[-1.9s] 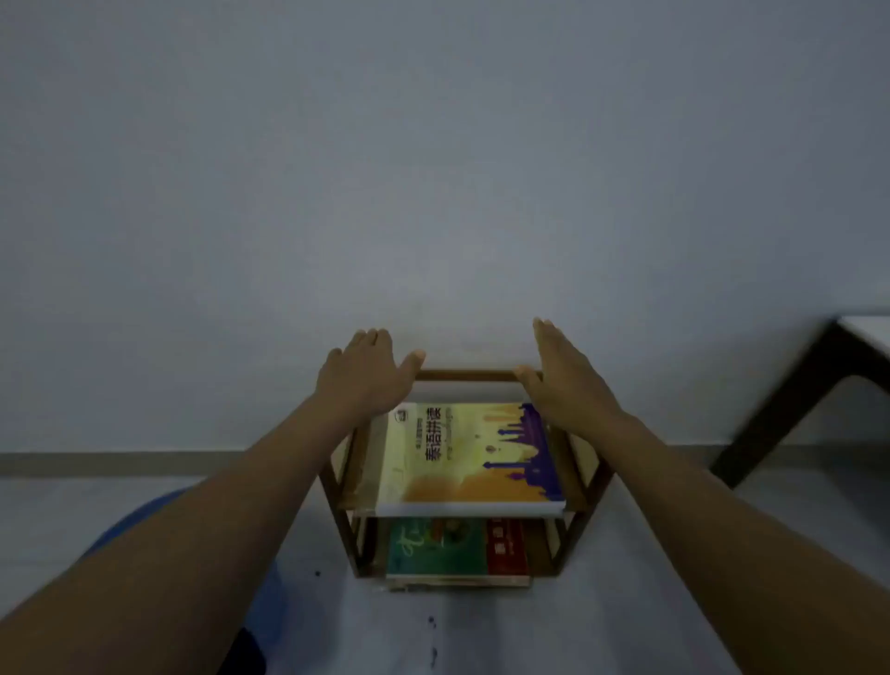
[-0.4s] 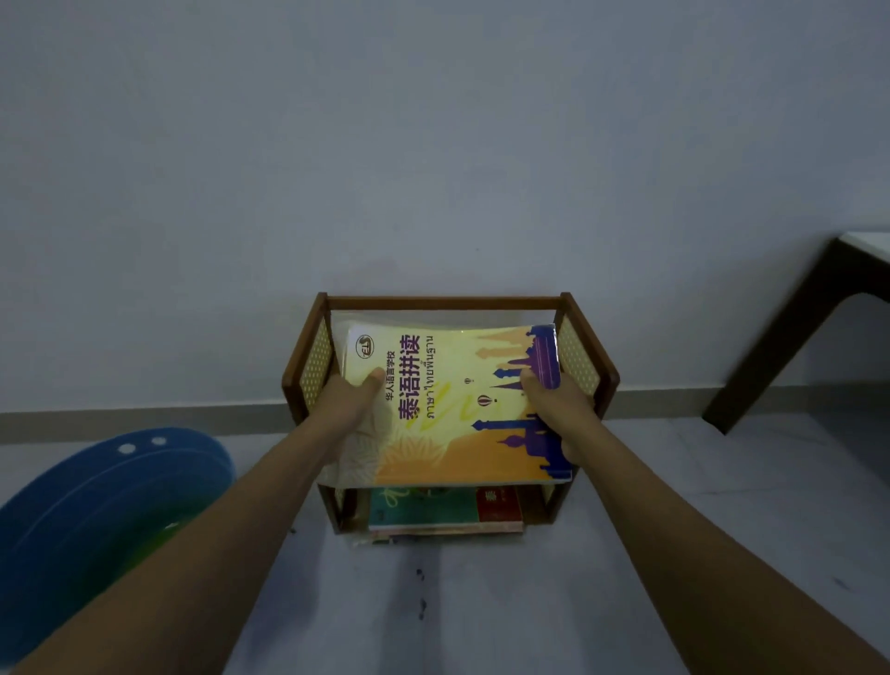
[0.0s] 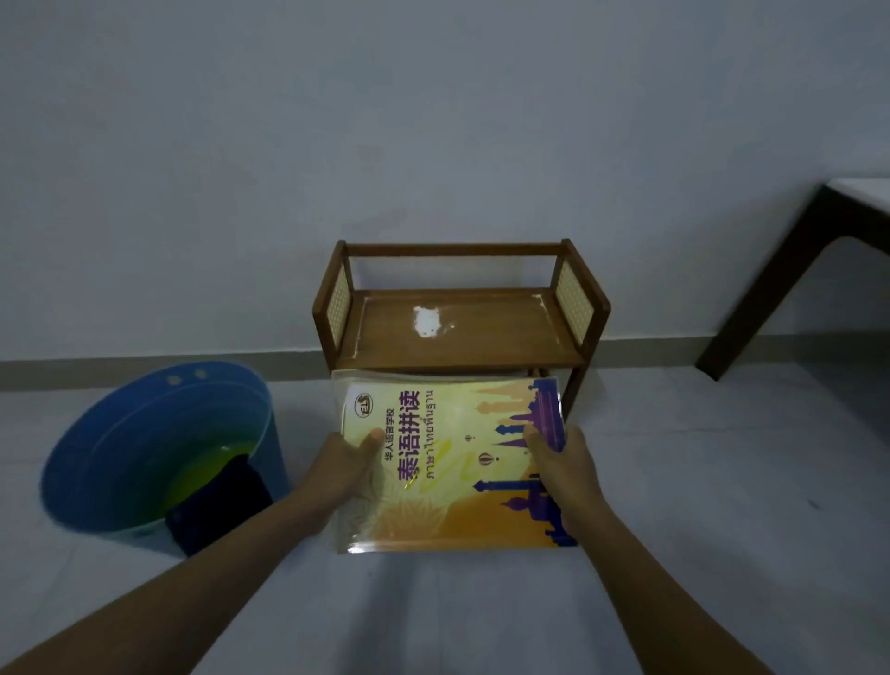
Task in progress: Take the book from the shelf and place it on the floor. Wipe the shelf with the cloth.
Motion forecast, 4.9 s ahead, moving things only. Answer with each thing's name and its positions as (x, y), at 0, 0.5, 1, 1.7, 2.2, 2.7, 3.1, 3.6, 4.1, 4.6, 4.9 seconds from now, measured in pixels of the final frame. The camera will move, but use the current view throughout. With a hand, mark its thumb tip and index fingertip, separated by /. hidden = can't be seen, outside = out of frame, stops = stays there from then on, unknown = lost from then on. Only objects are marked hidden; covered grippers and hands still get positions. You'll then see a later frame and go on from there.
yellow and purple book: (453, 462) (442, 555) (443, 578) (436, 613) (436, 613) (436, 613) hidden hidden hidden hidden hidden
teal and red Thailand book: (454, 418) (454, 418) (454, 418) (452, 414) (455, 426) (446, 529) (441, 544) (441, 527) stops
dark blue cloth: (218, 507) (218, 507) (218, 507) (218, 507) (218, 507) (218, 507) (218, 507) (218, 507) (232, 490) (219, 438) (373, 352)
left hand: (383, 427)/(393, 445) (388, 510)/(384, 538) (392, 522)/(357, 546) (412, 404)/(413, 415) (406, 412)/(412, 422) (385, 522)/(388, 542) (376, 539)/(352, 554) (347, 493)/(339, 490) (230, 492)/(211, 485) (210, 431)/(207, 425) (345, 281)/(340, 273)
right hand: (528, 427)/(538, 431) (498, 518)/(512, 524) (493, 527)/(520, 513) (501, 414)/(510, 418) (509, 412)/(506, 421) (516, 505)/(516, 525) (507, 523)/(522, 543) (404, 462)/(422, 427) (225, 458)/(234, 434) (228, 443)/(228, 419) (373, 333)/(371, 319)

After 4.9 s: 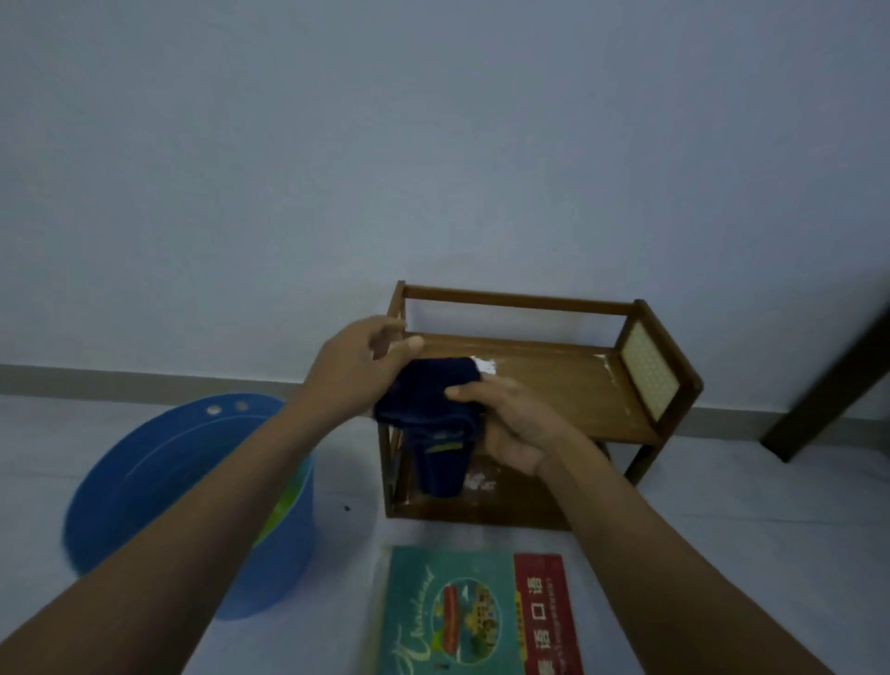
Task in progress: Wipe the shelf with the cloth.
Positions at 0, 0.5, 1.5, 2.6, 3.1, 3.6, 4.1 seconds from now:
dark blue cloth: (434, 415) (550, 391) (517, 392) (424, 373) (551, 363) (460, 341) (505, 394)
left hand: (419, 338)/(410, 327) (423, 338)/(405, 296) (424, 330)/(396, 292) (430, 326)/(397, 296) (427, 327)/(398, 294) (439, 325)/(401, 295) (437, 327)/(400, 298)
right hand: (442, 399)/(436, 379) (496, 387)/(530, 376) (487, 398)/(496, 382) (421, 395)/(418, 359) (527, 371)/(545, 352) (434, 360)/(447, 339) (488, 405)/(499, 400)

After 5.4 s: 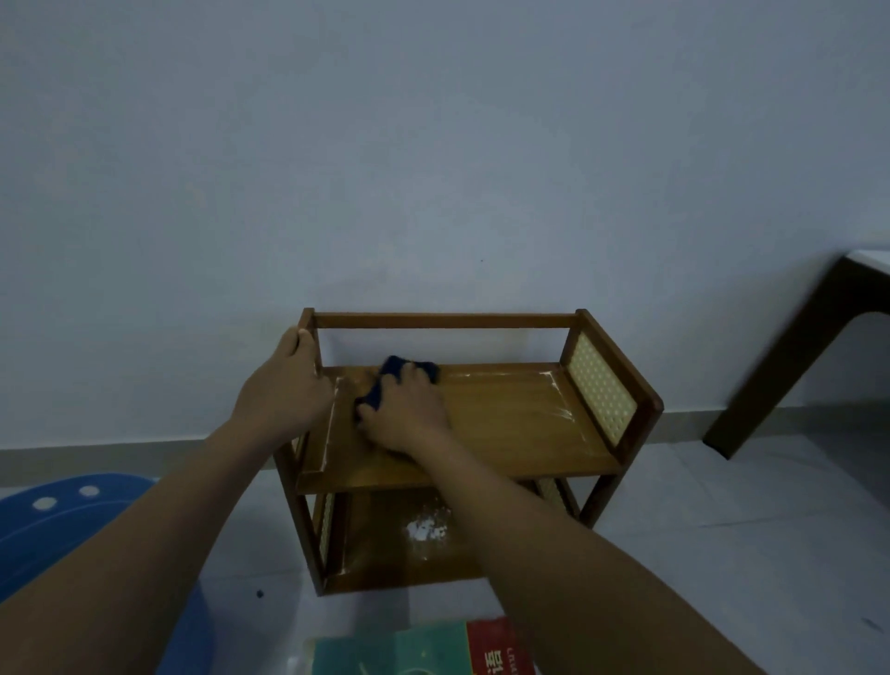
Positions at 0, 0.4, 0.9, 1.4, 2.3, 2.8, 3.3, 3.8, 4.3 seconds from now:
dark blue cloth: (395, 380) (520, 378) (330, 441) (525, 388) (529, 327) (469, 565) (370, 539) (507, 508) (347, 551)
left hand: (323, 370)/(303, 322) (311, 382)/(299, 327) (308, 382)/(294, 325) (309, 381)/(301, 321) (312, 377)/(299, 321) (315, 452)/(311, 433) (331, 503)/(326, 495) (317, 511)/(321, 509) (316, 518)/(319, 512)
right hand: (362, 403)/(386, 381) (492, 396)/(511, 374) (311, 476)/(330, 442) (516, 402)/(533, 382) (526, 334)/(531, 298) (476, 561)/(467, 535) (354, 570)/(356, 536) (487, 528)/(512, 500) (337, 599)/(334, 541)

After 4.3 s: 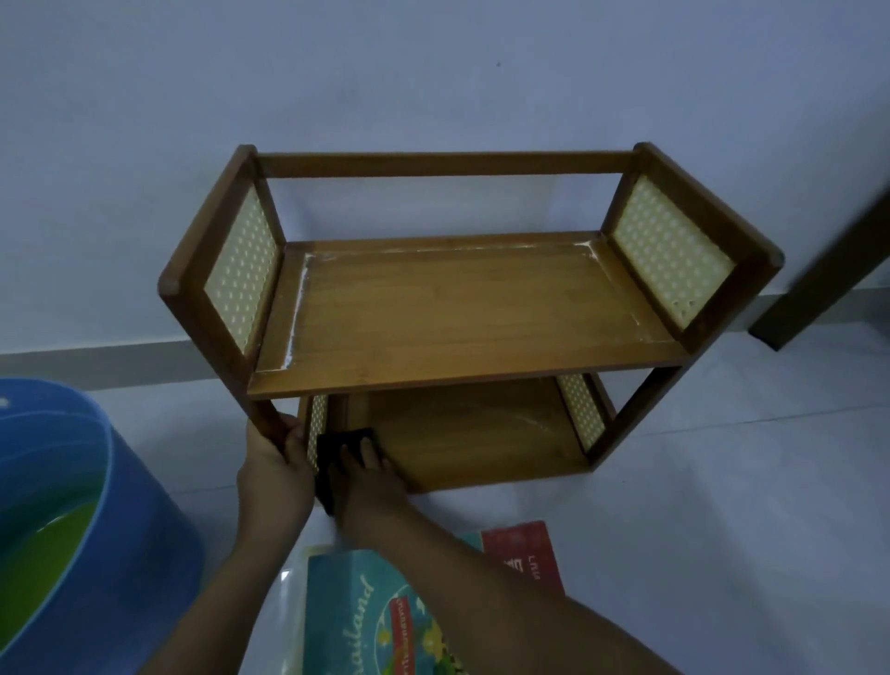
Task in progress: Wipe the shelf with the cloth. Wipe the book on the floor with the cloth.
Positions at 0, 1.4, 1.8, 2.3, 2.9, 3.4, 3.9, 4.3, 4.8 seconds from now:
dark blue cloth: (343, 459) (368, 425) (479, 452) (508, 455) (480, 634) (472, 639) (524, 555) outside (382, 616)
left hand: (293, 426)/(297, 420) (291, 432)/(296, 422) (290, 437)/(293, 429) (290, 457)/(280, 445) outside/(285, 652) outside/(320, 648) outside/(307, 650) outside/(298, 656) outside/(288, 660)
right hand: (336, 508)/(328, 449) (344, 472)/(361, 423) (477, 480)/(471, 444) (526, 450)/(512, 451) outside/(479, 603) outside/(451, 640) (507, 607)/(505, 561) outside outside/(366, 632)

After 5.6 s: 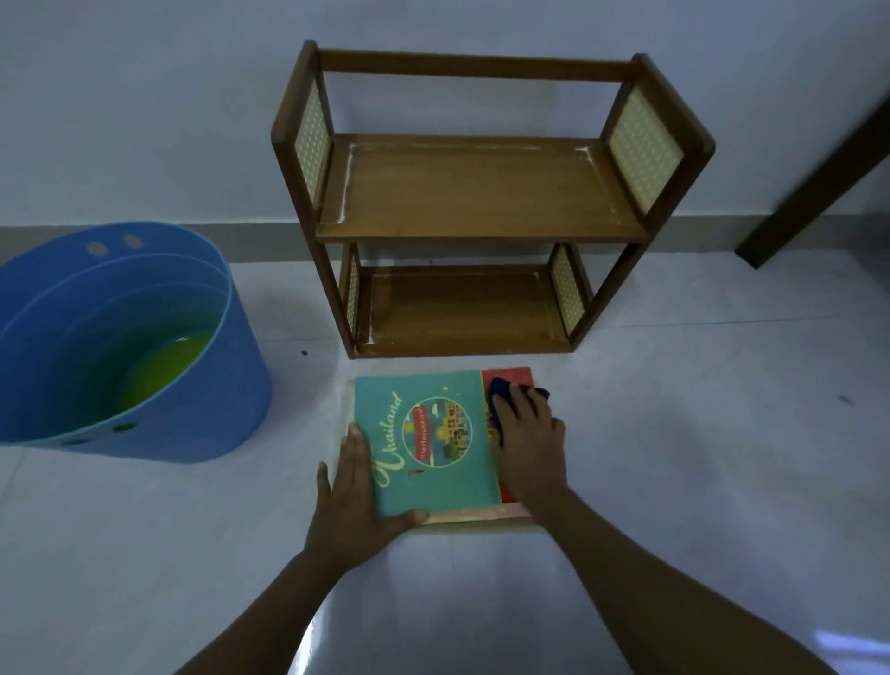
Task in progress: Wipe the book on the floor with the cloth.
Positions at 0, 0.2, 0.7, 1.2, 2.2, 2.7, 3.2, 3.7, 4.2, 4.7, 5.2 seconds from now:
teal and red Thailand book: (451, 443) (451, 443) (451, 443) (451, 443) (480, 404) (469, 441) (469, 441) (469, 441) (469, 441) (477, 348) (578, 426)
dark blue cloth: (512, 402) (403, 453) (488, 398) (499, 401) (636, 363) (474, 397) (473, 410) (538, 444) (586, 481) (600, 513) (600, 513)
left hand: (427, 511)/(353, 427) (422, 517)/(358, 432) (432, 508)/(370, 425) (447, 502)/(415, 418) (413, 380)/(426, 375) (416, 460)/(403, 431) (409, 466)/(397, 434) (430, 514)/(422, 448) (402, 512)/(423, 470) (392, 299)/(401, 283) (525, 416)/(528, 407)
right hand: (498, 436)/(502, 404) (398, 507)/(388, 462) (469, 430)/(474, 393) (476, 445)/(482, 405) (639, 346)/(634, 331) (455, 439)/(459, 403) (456, 452)/(456, 414) (522, 470)/(524, 435) (559, 506)/(573, 469) (544, 359)/(539, 344) (638, 402)/(630, 382)

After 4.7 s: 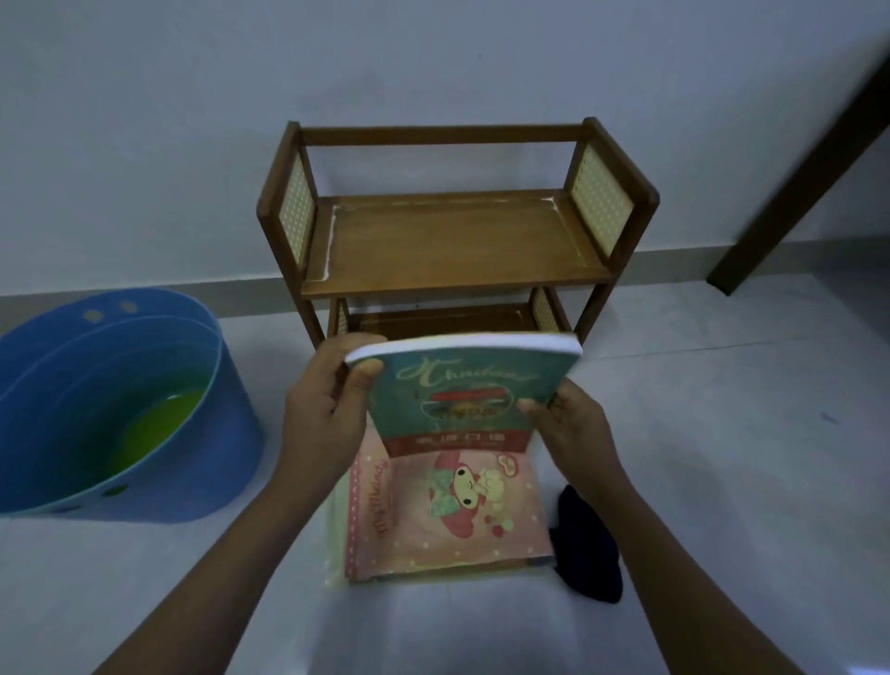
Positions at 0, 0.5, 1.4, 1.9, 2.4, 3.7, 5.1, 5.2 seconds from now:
teal and red Thailand book: (459, 392) (566, 463) (667, 487) (662, 486) stops
dark blue cloth: (587, 547) (587, 547) (587, 547) (587, 547) (587, 547) (386, 474) (561, 412) (506, 436)
pink cartoon notebook: (448, 508) (448, 508) (448, 508) (448, 508) (448, 508) (448, 508) (446, 466) (447, 472)
left hand: (373, 354)/(380, 339) (512, 456)/(515, 446) (424, 492)/(403, 454) (522, 454)/(503, 406) (489, 475)/(469, 423) (360, 515)/(335, 479) (401, 458)/(400, 470) (401, 491)/(383, 497)
right hand: (524, 400)/(518, 386) (621, 435)/(612, 416) (709, 455)/(702, 444) (717, 459)/(705, 443) (625, 472)/(649, 434) (393, 516)/(382, 480) (560, 412)/(551, 412) (508, 440)/(498, 438)

